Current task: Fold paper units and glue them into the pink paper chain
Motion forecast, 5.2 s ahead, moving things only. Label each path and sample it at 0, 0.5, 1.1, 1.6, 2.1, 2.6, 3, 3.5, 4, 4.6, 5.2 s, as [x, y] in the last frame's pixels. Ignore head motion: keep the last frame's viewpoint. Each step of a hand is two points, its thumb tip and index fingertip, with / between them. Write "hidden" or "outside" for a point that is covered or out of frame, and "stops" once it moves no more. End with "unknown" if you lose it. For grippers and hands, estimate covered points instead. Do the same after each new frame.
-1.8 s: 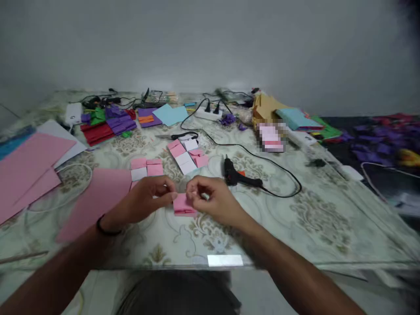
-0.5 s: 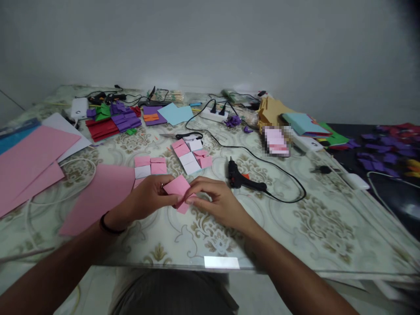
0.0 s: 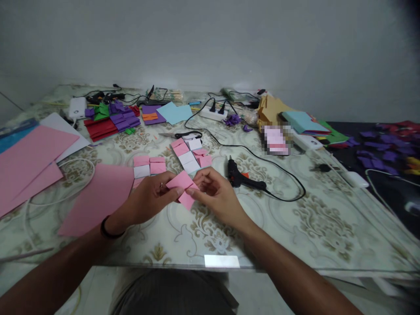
small pink folded paper unit: [182, 189] [182, 187] [182, 187] [180, 193] [180, 203] [179, 189] [181, 187] [180, 188] [186, 197] stops
left hand: [184, 192]/[181, 192] [185, 194]/[179, 190] [184, 201]/[178, 197] [186, 197]/[182, 198] [183, 203]/[180, 209] [182, 188]/[173, 201] [183, 183]/[165, 193] [183, 186]/[173, 193] [186, 195]/[188, 195] [184, 198]/[188, 197] [184, 195]/[185, 198]
right hand: [185, 192]/[195, 183] [186, 186]/[189, 194] [188, 185]/[197, 197] [184, 189]/[194, 202] [184, 194]/[189, 200] unknown

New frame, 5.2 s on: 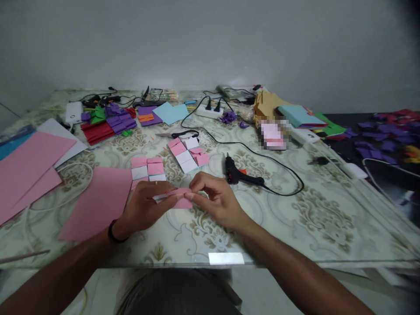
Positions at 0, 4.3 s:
small pink folded paper unit: [182, 198] [178, 190]
left hand: [181, 194]/[182, 197] [180, 188]/[167, 200]

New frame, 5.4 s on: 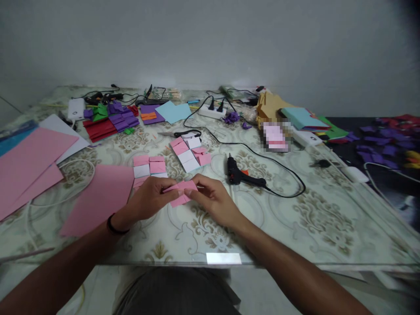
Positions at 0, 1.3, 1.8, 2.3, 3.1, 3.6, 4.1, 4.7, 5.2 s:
small pink folded paper unit: [181, 192] [185, 197] [186, 197] [179, 189] [189, 182] [185, 196] [182, 194] [185, 199] [190, 200]
left hand: [181, 190]/[166, 199] [184, 195]/[165, 202] [184, 194]/[164, 202] [177, 184]/[159, 198] [171, 176]/[181, 166] [184, 195]/[176, 203] [182, 191]/[171, 199] [181, 196]/[182, 197] [176, 193]/[174, 194]
right hand: [184, 190]/[189, 194] [183, 194]/[187, 194] [185, 195]/[190, 193] [198, 189]/[203, 187] [195, 179]/[198, 183] [185, 195]/[188, 195] [192, 194]/[194, 193] [184, 197]/[186, 199] [190, 195]/[193, 198]

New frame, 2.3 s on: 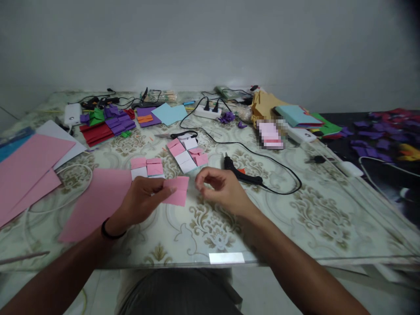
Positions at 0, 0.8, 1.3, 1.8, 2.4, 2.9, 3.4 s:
small pink folded paper unit: [175, 191] [185, 183] [182, 198] [179, 196] [182, 200] [187, 201] [182, 194]
left hand: [174, 186]/[156, 200] [167, 178]/[177, 168] [181, 196]/[174, 204] [179, 192]/[169, 201] [178, 197]/[179, 198] [173, 195]/[171, 195] [181, 193]/[173, 198]
right hand: [195, 190]/[199, 188] [191, 180]/[194, 184] [182, 196]/[185, 196] [188, 195]/[191, 194] [181, 198]/[183, 200] [186, 196]/[190, 199] [183, 190]/[190, 194]

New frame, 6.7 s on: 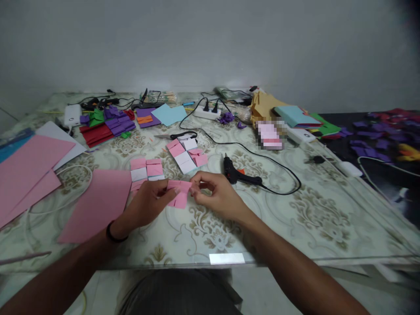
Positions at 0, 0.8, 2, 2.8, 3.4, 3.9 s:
small pink folded paper unit: [178, 193] [183, 189] [183, 186] stops
right hand: [190, 192]/[192, 194] [191, 192]/[185, 185] [189, 187]/[182, 186] [188, 188]/[187, 187] [189, 186]/[191, 183] [190, 186]/[190, 181]

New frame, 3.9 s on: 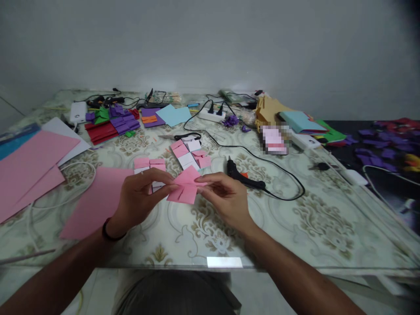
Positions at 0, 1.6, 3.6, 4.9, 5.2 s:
small pink folded paper unit: [185, 186] [184, 195] [180, 188] [188, 189] [183, 194]
right hand: [195, 187]/[195, 182] [187, 193]/[193, 199] [196, 193]/[200, 195] [196, 186]/[192, 189] [189, 193]/[188, 195]

